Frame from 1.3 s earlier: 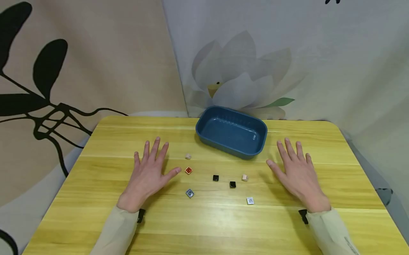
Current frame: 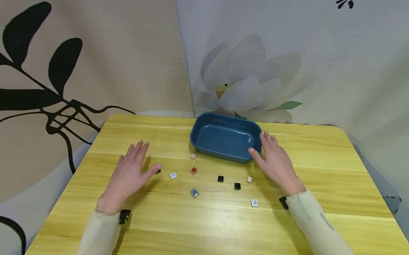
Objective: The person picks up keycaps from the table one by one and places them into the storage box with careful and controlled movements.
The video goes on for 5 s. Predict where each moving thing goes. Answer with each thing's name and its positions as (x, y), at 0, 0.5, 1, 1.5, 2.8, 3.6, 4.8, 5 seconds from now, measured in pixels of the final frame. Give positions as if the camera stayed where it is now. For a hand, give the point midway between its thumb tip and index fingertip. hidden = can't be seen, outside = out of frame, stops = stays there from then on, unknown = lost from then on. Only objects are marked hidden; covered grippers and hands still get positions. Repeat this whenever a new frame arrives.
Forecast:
black keycap: (158, 171) (158, 171) (157, 170) (195, 144) hidden (218, 149) stops
left hand: (152, 154) (156, 168) (157, 170) (193, 145) (215, 139) (181, 146) (174, 175) (173, 176)

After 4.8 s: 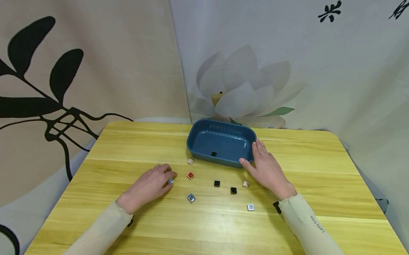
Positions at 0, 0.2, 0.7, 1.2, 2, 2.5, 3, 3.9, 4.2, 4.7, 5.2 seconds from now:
white keycap: (171, 181) (171, 181) hidden hidden hidden hidden hidden hidden (211, 146) stops
left hand: (171, 180) (170, 181) (172, 178) (181, 167) (206, 148) (211, 143) (210, 144) (213, 141) (208, 142) (194, 150) (194, 168)

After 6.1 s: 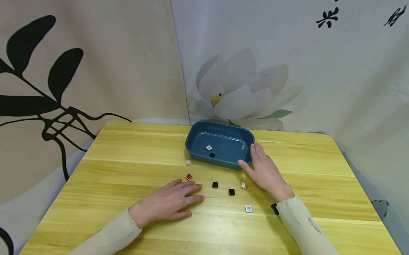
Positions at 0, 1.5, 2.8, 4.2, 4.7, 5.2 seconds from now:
left hand: (194, 206) (196, 186) (206, 143) (203, 147) (204, 146) (203, 143)

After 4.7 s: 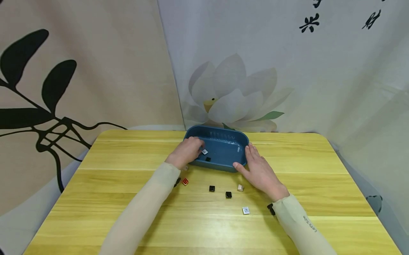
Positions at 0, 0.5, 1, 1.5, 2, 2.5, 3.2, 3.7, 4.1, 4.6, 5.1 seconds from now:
left hand: (199, 150) (198, 147) (194, 153) (193, 171) (192, 187) (190, 189) (182, 186) (179, 184) (182, 177) (187, 162) (194, 148)

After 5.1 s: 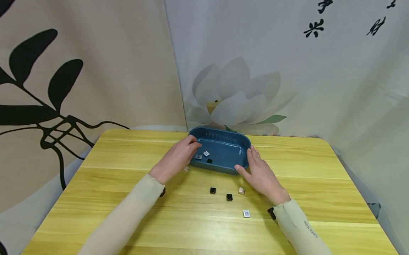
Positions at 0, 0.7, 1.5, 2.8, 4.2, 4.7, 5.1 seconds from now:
left hand: (196, 150) (200, 147) (203, 147) (205, 143) (177, 167) (186, 174) (184, 177)

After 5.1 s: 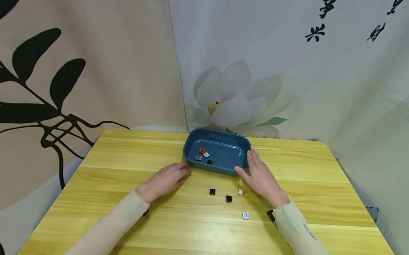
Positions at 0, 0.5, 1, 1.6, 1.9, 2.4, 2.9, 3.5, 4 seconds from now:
left hand: (184, 178) (183, 181) (187, 181) (204, 168) (214, 160) (221, 156) (222, 157) (216, 151) (193, 144)

